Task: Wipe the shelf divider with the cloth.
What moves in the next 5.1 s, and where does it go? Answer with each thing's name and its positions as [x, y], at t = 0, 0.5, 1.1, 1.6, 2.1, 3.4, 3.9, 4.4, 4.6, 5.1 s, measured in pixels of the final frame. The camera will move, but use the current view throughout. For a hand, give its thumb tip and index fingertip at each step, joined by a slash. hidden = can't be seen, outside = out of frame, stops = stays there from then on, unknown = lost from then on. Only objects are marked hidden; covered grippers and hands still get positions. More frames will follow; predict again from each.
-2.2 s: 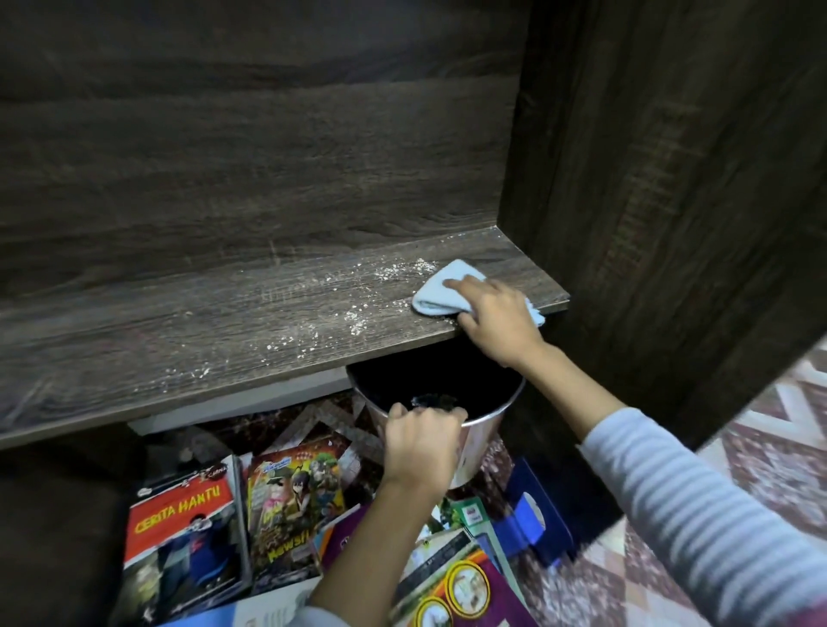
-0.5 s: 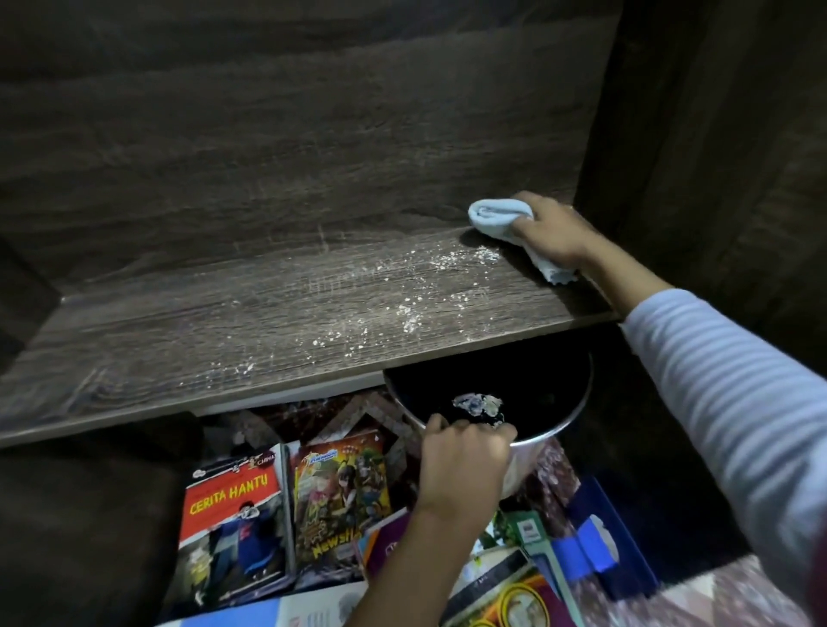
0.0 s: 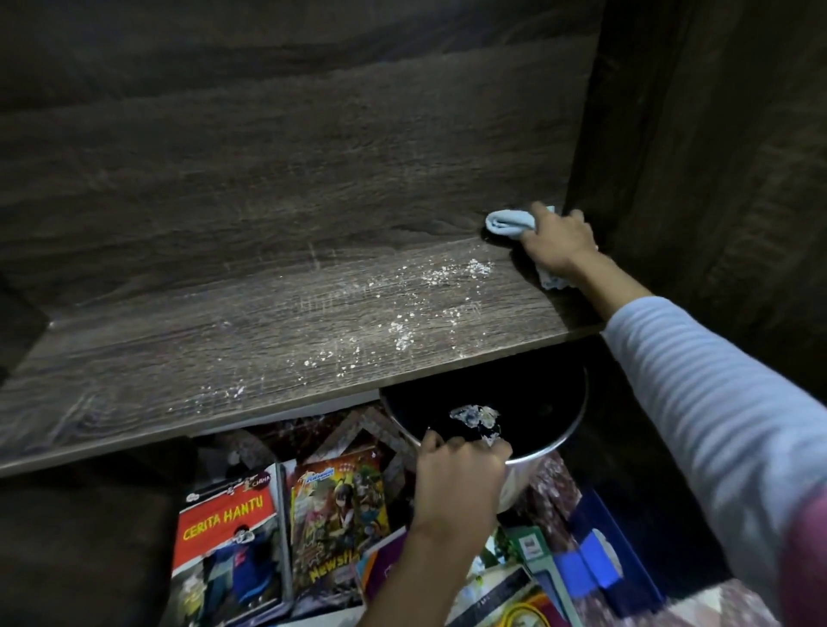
light blue cloth: [523, 233] [485, 250] [484, 296] [519, 310] [507, 287] [467, 249] [411, 268] [395, 316] [399, 342] [462, 278]
shiny metal waste bin: [488, 416] [486, 415] [482, 422] [480, 436] [462, 436] [412, 441] [406, 441] [412, 440] [407, 446] [404, 452]
left hand: [492, 550]/[499, 496] [482, 544]/[493, 498] [489, 540]/[493, 506] [481, 477]/[499, 454] [470, 471]/[480, 448] [411, 528]/[414, 506] [398, 481]/[415, 469] [404, 477]/[419, 464] [407, 495]/[417, 484] [410, 485]/[414, 470]
right hand: [523, 226]/[531, 217] [484, 246]/[463, 235] [486, 295]/[476, 289] [521, 305]/[505, 293] [498, 308]/[490, 271] [451, 258]/[463, 232] [399, 265]/[388, 249] [393, 313]/[372, 321] [394, 343]/[380, 348] [469, 255]/[457, 264]

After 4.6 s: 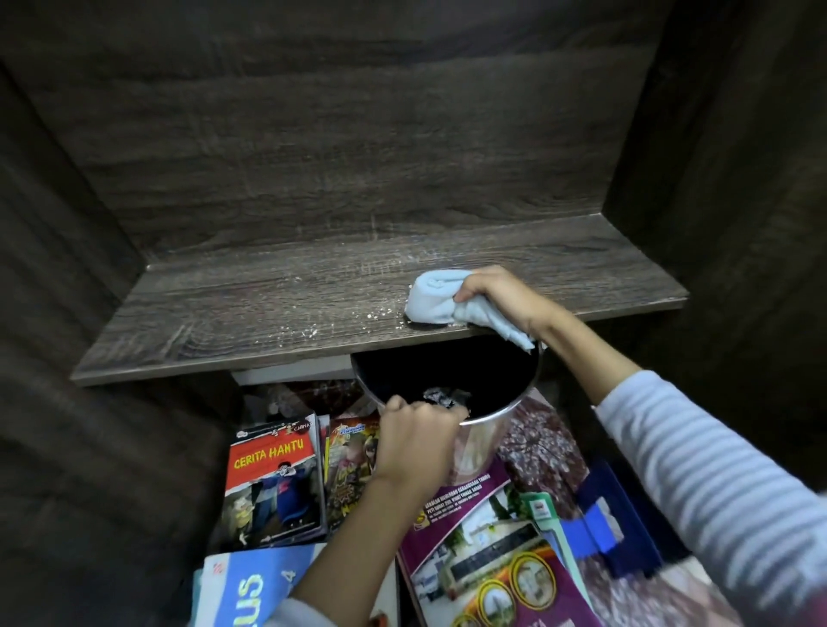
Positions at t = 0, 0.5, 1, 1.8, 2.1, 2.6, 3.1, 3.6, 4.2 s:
light blue cloth: [455, 303] [515, 252] [467, 280] [403, 333] [500, 251] [596, 248] [437, 261] [337, 268] [276, 339]
shiny metal waste bin: [450, 394] [448, 398] [425, 402] [396, 407] [417, 407] [466, 396] [418, 403] [333, 411] [296, 427]
left hand: [447, 435]/[456, 427] [452, 425]/[454, 415] [433, 425]/[431, 417] [406, 427]/[404, 411] [426, 432]/[423, 419] [461, 502]/[465, 465] [416, 429]/[423, 417] [347, 423]/[346, 400] [285, 532]/[292, 493]
right hand: [451, 302]/[438, 306] [524, 232]/[513, 240] [455, 295]/[460, 259] [395, 326]/[396, 340] [512, 239]/[497, 237] [584, 253]/[599, 233] [428, 268]/[433, 246] [325, 273]/[329, 251] [259, 339]/[252, 338]

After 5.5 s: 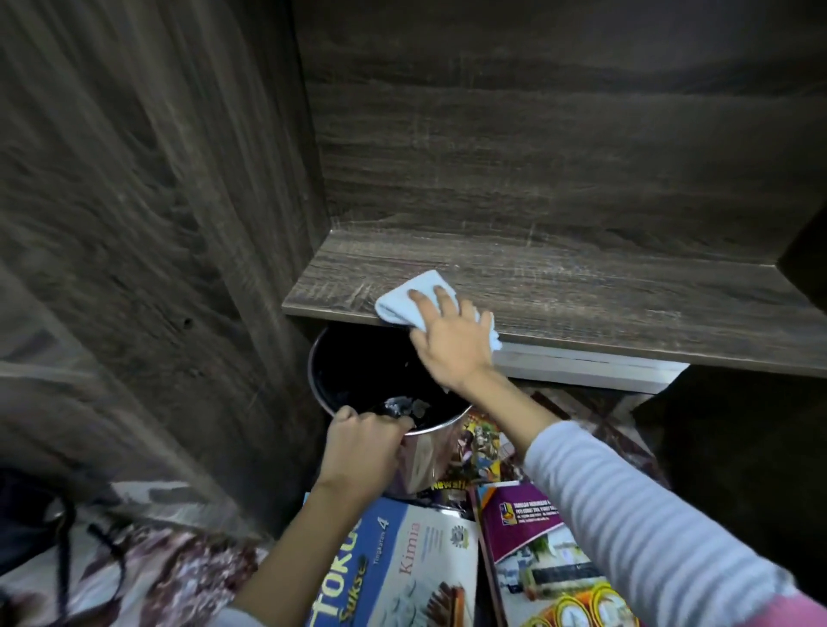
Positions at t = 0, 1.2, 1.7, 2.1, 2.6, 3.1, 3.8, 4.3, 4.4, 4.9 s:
light blue cloth: [424, 303] [433, 255] [421, 307] [459, 313] [743, 292] [798, 311] [755, 267] [754, 273] [764, 273] [743, 270]
shiny metal waste bin: [393, 401] [404, 393] [412, 403] [433, 409] [575, 418] [692, 429] [691, 425] [690, 430] stops
left hand: [387, 501]/[396, 465] [383, 476]/[403, 447] [394, 506]/[403, 471] [409, 518]/[421, 483] [564, 443]/[564, 431] [689, 449]/[694, 440] [667, 493]/[679, 470] [658, 499]/[672, 479] [654, 502]/[674, 480] [660, 509]/[678, 484]
right hand: [414, 325]/[413, 288] [425, 253]/[419, 244] [415, 304]/[401, 304] [457, 306]/[452, 308] [763, 283]/[763, 285] [791, 307]/[814, 304] [743, 268]/[771, 253] [739, 256]/[775, 246] [749, 258]/[776, 245] [748, 264]/[769, 247]

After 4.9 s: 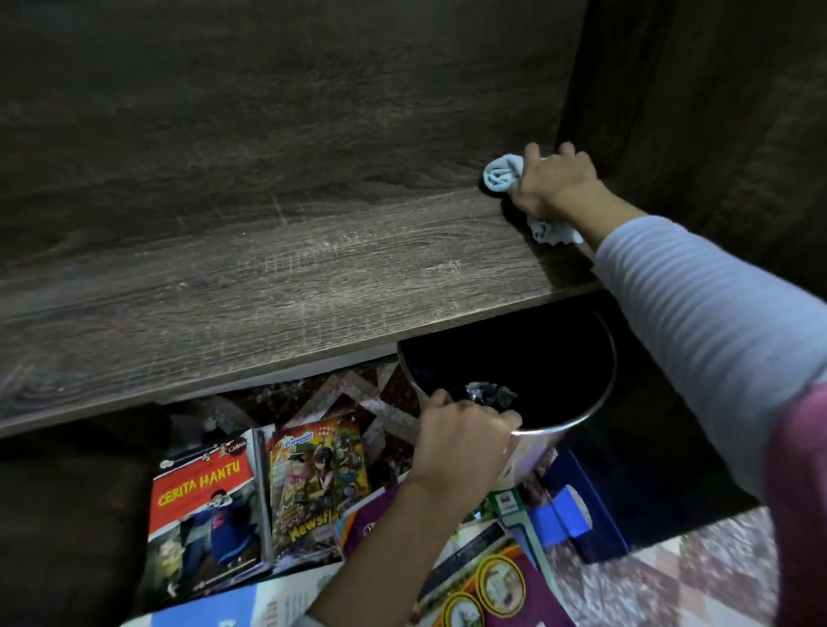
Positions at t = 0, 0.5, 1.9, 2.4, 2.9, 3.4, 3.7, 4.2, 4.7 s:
light blue cloth: [519, 186] [540, 213] [522, 264] [536, 232] [453, 266] [480, 332] [520, 344] [531, 344] [520, 354]
shiny metal waste bin: [508, 390] [525, 390] [506, 393] [468, 396] [440, 397] [431, 403] [449, 392] [483, 366] [483, 374]
left hand: [493, 492]/[500, 463] [506, 438]/[524, 436] [501, 420]/[508, 404] [461, 424]/[469, 404] [437, 419]/[448, 403] [445, 415]/[446, 396] [465, 398]/[464, 379] [476, 435]/[478, 408] [492, 405]/[494, 397]
right hand: [520, 178]/[536, 153] [537, 201]/[557, 176] [526, 272]/[505, 244] [528, 212]/[522, 196] [435, 281]/[418, 243] [488, 363]/[487, 327] [558, 387]/[535, 352] [569, 370]/[550, 341] [551, 378]/[532, 351]

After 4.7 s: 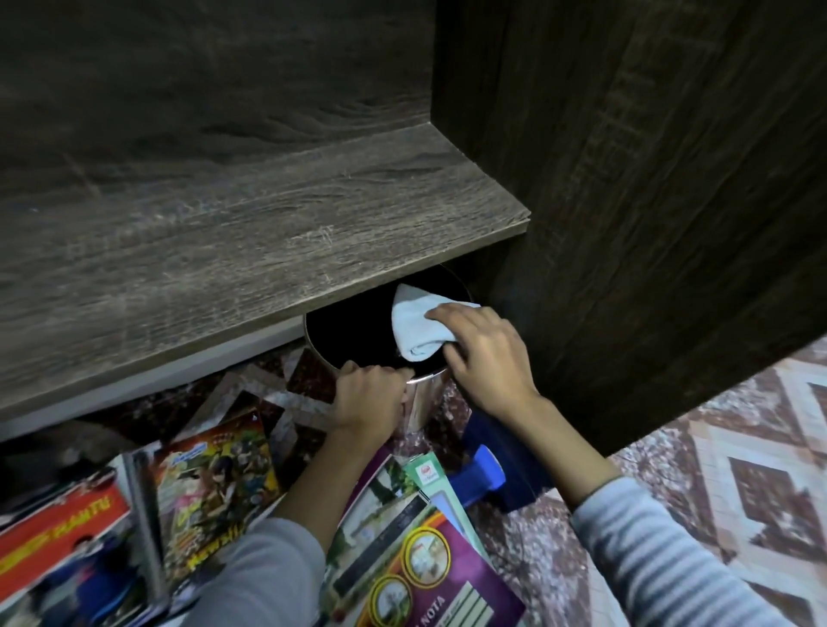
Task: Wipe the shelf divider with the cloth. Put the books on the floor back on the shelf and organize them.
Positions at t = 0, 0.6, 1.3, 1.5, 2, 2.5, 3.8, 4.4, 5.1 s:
light blue cloth: [426, 322] [436, 339] [468, 179] [455, 137] [438, 174] [424, 163] [434, 177] stops
shiny metal waste bin: [385, 349] [400, 366] stops
stack of purple and pink notebooks: [401, 549] [401, 549] [401, 549] [401, 549] [401, 549] [401, 549] [384, 581] [380, 587] outside
left hand: [398, 380]/[400, 371] [440, 398]/[413, 336] [418, 192]/[420, 151] [384, 167]/[401, 110] [383, 146]/[383, 160] [350, 133]/[385, 68] [267, 512]/[231, 533] [288, 518]/[269, 520] [158, 506]/[152, 481]
right hand: [448, 345]/[429, 318] [466, 353]/[456, 323] [587, 259]/[572, 192] [561, 197]/[523, 173] [461, 218]/[435, 211] [435, 230]/[428, 179] [398, 494]/[432, 464] [375, 499]/[398, 492] [336, 508]/[364, 461]

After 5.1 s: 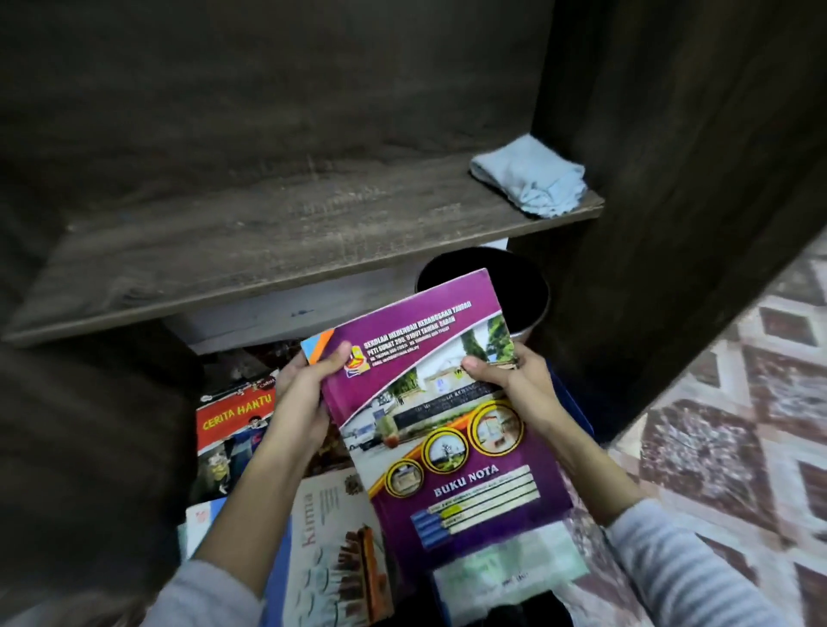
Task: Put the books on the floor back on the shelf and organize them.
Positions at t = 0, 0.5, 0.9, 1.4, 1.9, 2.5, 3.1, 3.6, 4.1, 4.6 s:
stack of purple and pink notebooks: [437, 420] [420, 250] [380, 201] [317, 131] [256, 52] [361, 202] [412, 257] [424, 255] [424, 256] [410, 239]
left hand: [353, 349]/[346, 340] [218, 131]/[262, 161] outside/[150, 71] outside/[82, 30] outside [270, 157]/[201, 177] [331, 268]/[342, 287] [353, 256]/[351, 281] [348, 255]/[328, 283] [328, 256]/[338, 284]
right hand: [457, 366]/[471, 354] [534, 178]/[546, 139] outside [234, 516]/[319, 283] [341, 323]/[350, 120] [435, 232]/[430, 189] [479, 242]/[465, 246] [480, 226]/[495, 246] [482, 220]/[514, 228] [448, 195]/[458, 185]

